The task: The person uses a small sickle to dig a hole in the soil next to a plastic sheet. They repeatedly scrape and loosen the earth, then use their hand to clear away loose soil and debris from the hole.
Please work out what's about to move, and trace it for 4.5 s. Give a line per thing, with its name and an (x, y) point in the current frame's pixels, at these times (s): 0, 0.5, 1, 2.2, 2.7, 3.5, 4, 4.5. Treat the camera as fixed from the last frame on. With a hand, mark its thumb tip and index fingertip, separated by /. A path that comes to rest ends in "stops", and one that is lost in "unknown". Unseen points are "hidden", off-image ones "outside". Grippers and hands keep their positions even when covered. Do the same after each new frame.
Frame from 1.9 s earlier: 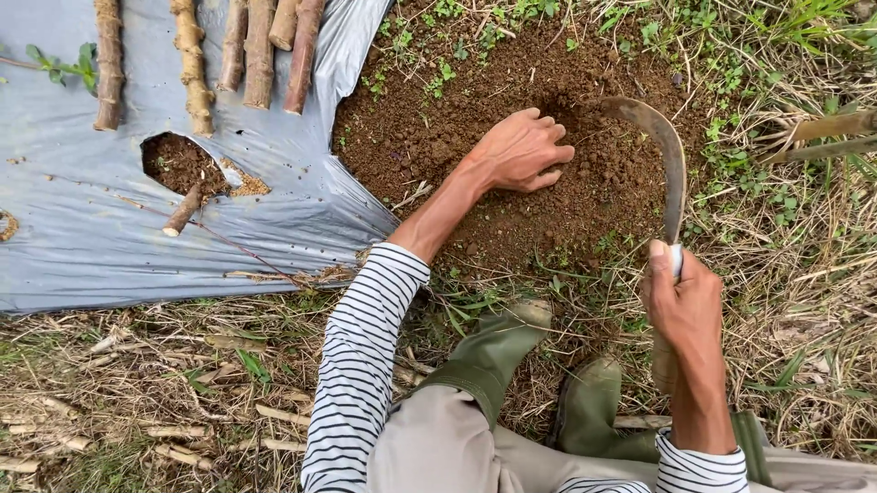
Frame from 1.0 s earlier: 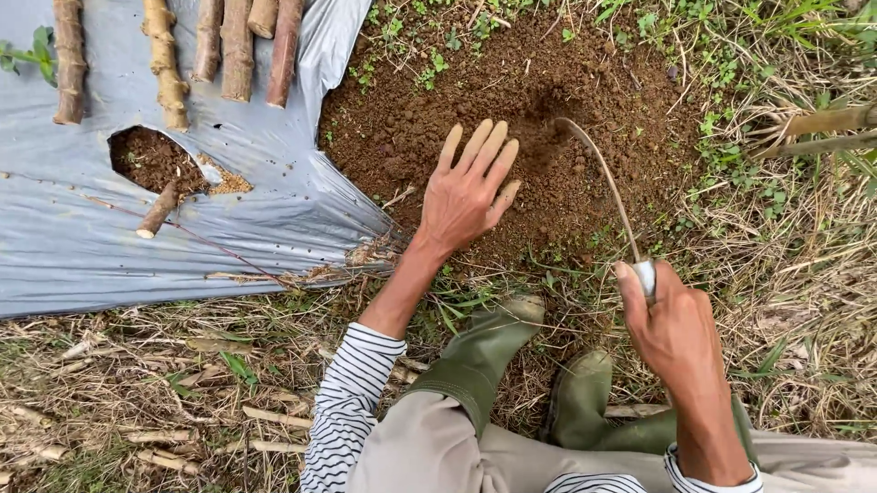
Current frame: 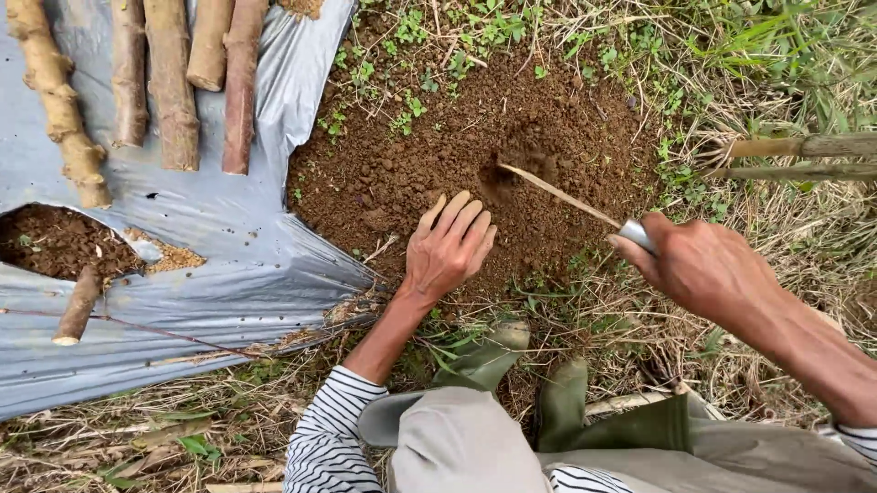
small sickle with wooden handle: (610, 222) (642, 263) (609, 258) (617, 245) (616, 238) (614, 212) (635, 225) (590, 184)
right hand: (623, 254)/(662, 261) (661, 286)/(697, 282) (635, 283)/(668, 280) (631, 276)/(654, 283) (624, 273)/(629, 293) (626, 248)/(639, 260) (660, 241)/(692, 243) (633, 204)/(653, 202)

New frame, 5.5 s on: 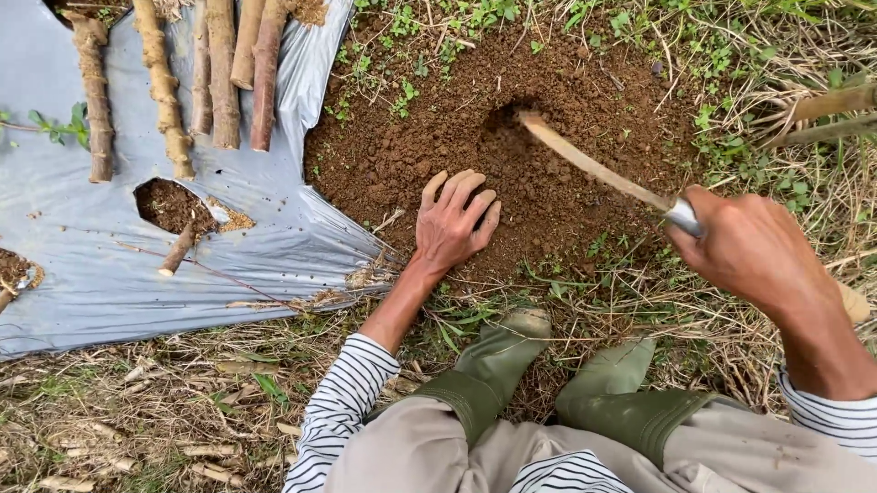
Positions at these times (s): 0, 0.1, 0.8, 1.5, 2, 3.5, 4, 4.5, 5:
small sickle with wooden handle: (647, 197) (632, 184) (690, 206) (620, 199) (663, 173) (618, 241) (576, 225) (604, 212) (633, 228)
left hand: (499, 205)/(493, 197) (499, 205)/(493, 197) (498, 207)/(494, 200) (498, 207)/(490, 195) (557, 157)/(549, 132) (490, 201)/(446, 147) stops
right hand: (671, 229)/(686, 241) (644, 233)/(651, 248) (664, 266)/(684, 287) (637, 248)/(641, 260) (651, 222)/(661, 241) (638, 265)/(682, 270) (595, 247)/(619, 260) (622, 245)/(648, 261) (641, 262)/(669, 275)

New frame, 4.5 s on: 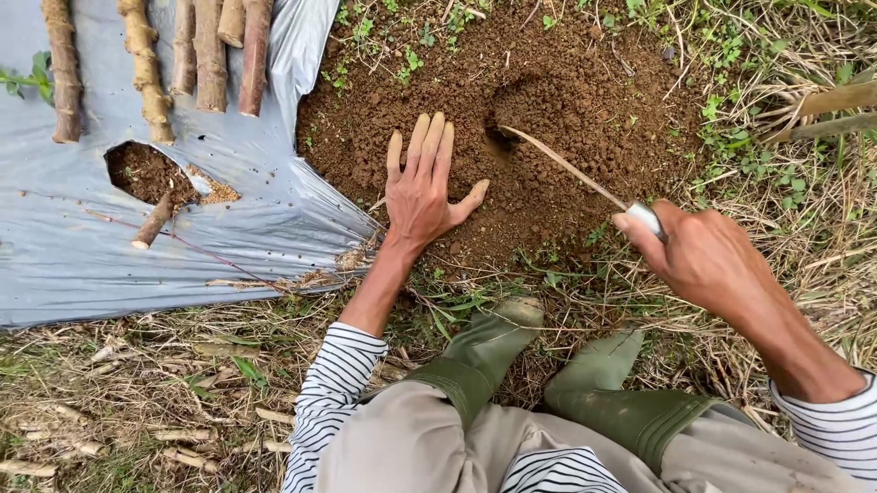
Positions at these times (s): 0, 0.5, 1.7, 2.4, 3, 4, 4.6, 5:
small sickle with wooden handle: (608, 196) (638, 212) (663, 235) (630, 185) (609, 157) (642, 206) (599, 209) (624, 201)
right hand: (626, 229)/(650, 247) (646, 246)/(671, 261) (684, 263)/(744, 261) (647, 221)/(664, 245) (640, 195)/(662, 213) (657, 241)/(706, 258) (627, 237)/(676, 252) (650, 234)/(693, 248)

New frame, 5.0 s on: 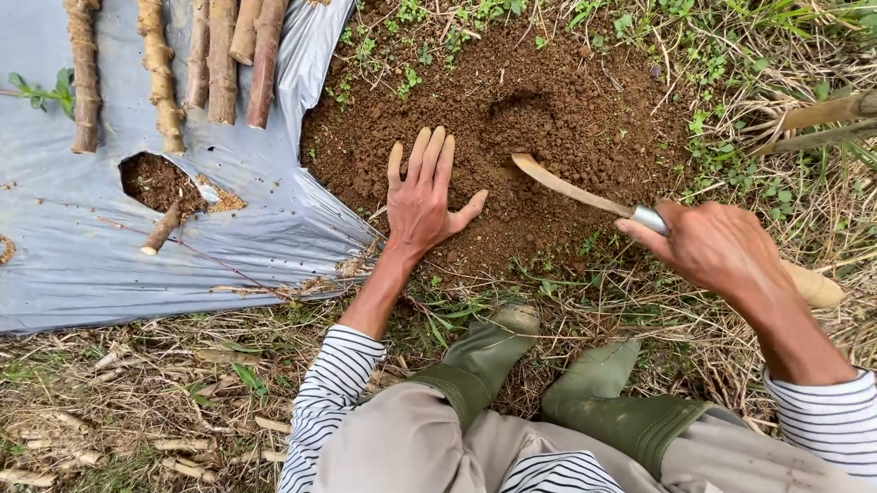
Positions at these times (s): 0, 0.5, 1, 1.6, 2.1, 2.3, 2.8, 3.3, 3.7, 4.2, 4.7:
small sickle with wooden handle: (617, 208) (665, 172) (651, 167) (665, 170) (605, 240) (580, 206) (621, 213) (585, 233) (563, 215) (602, 208) (616, 197)
left hand: (487, 193)/(448, 139) (539, 149)/(533, 111) (545, 149)/(535, 143) (476, 151)/(459, 146) (430, 142)/(404, 98) (476, 163)/(463, 138) (480, 181)/(461, 146) stops
right hand: (642, 240)/(685, 253) (672, 206)/(678, 247) (653, 201)/(657, 243) (663, 204)/(664, 247) (621, 273)/(650, 289) (597, 238)/(616, 250) (624, 248)/(643, 272) (611, 259)/(638, 274) (583, 247)/(599, 259) (612, 240)/(627, 262) (616, 222)/(632, 250)

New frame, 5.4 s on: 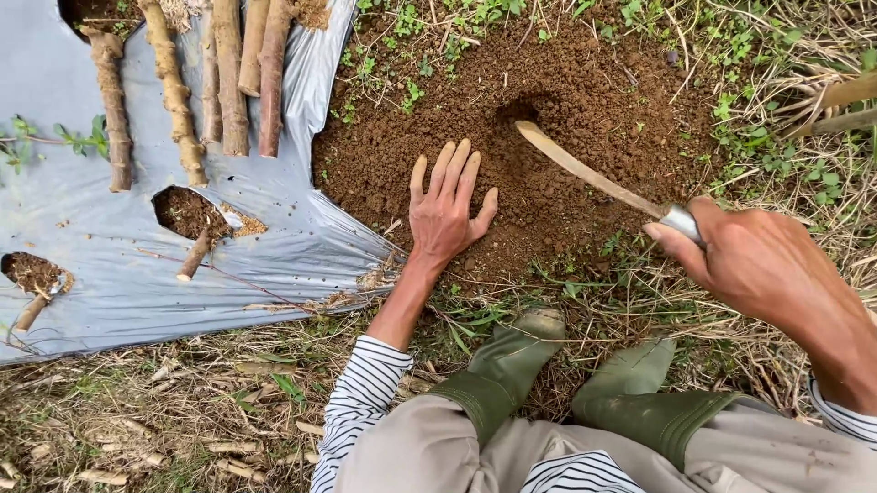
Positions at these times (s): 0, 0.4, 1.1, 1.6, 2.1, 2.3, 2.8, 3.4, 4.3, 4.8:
small sickle with wooden handle: (644, 205) (646, 199) (635, 190) (615, 174) (634, 203) (594, 203) (631, 194) (606, 186) (677, 233) (589, 217)
right hand: (655, 232)/(692, 240) (659, 225)/(694, 236) (653, 214)/(707, 220) (641, 200)/(688, 205) (653, 227)/(690, 234) (623, 226)/(657, 241) (627, 230)/(651, 257) (616, 221)/(633, 244) (679, 269)/(709, 277) (617, 245)/(650, 248)

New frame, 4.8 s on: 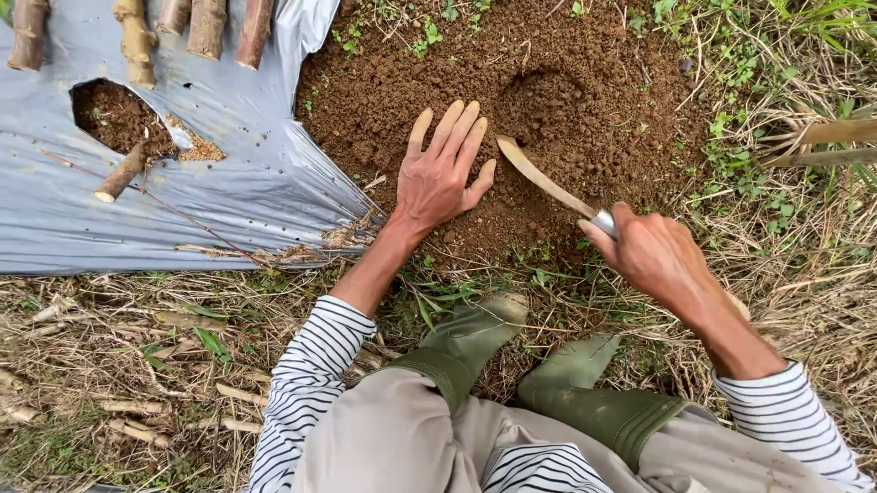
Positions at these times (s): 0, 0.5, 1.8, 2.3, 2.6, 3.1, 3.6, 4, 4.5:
small sickle with wooden handle: (580, 207) (627, 189) (629, 221) (577, 183) (590, 201) (580, 189) (614, 213) (617, 202) (610, 165)
right hand: (603, 237)/(631, 245) (643, 226)/(676, 231) (594, 256)/(592, 290) (567, 226)/(562, 245) (572, 234)/(567, 254) (565, 228)/(568, 251) (587, 243)/(588, 266) (597, 237)/(606, 262) (613, 195)/(631, 224)

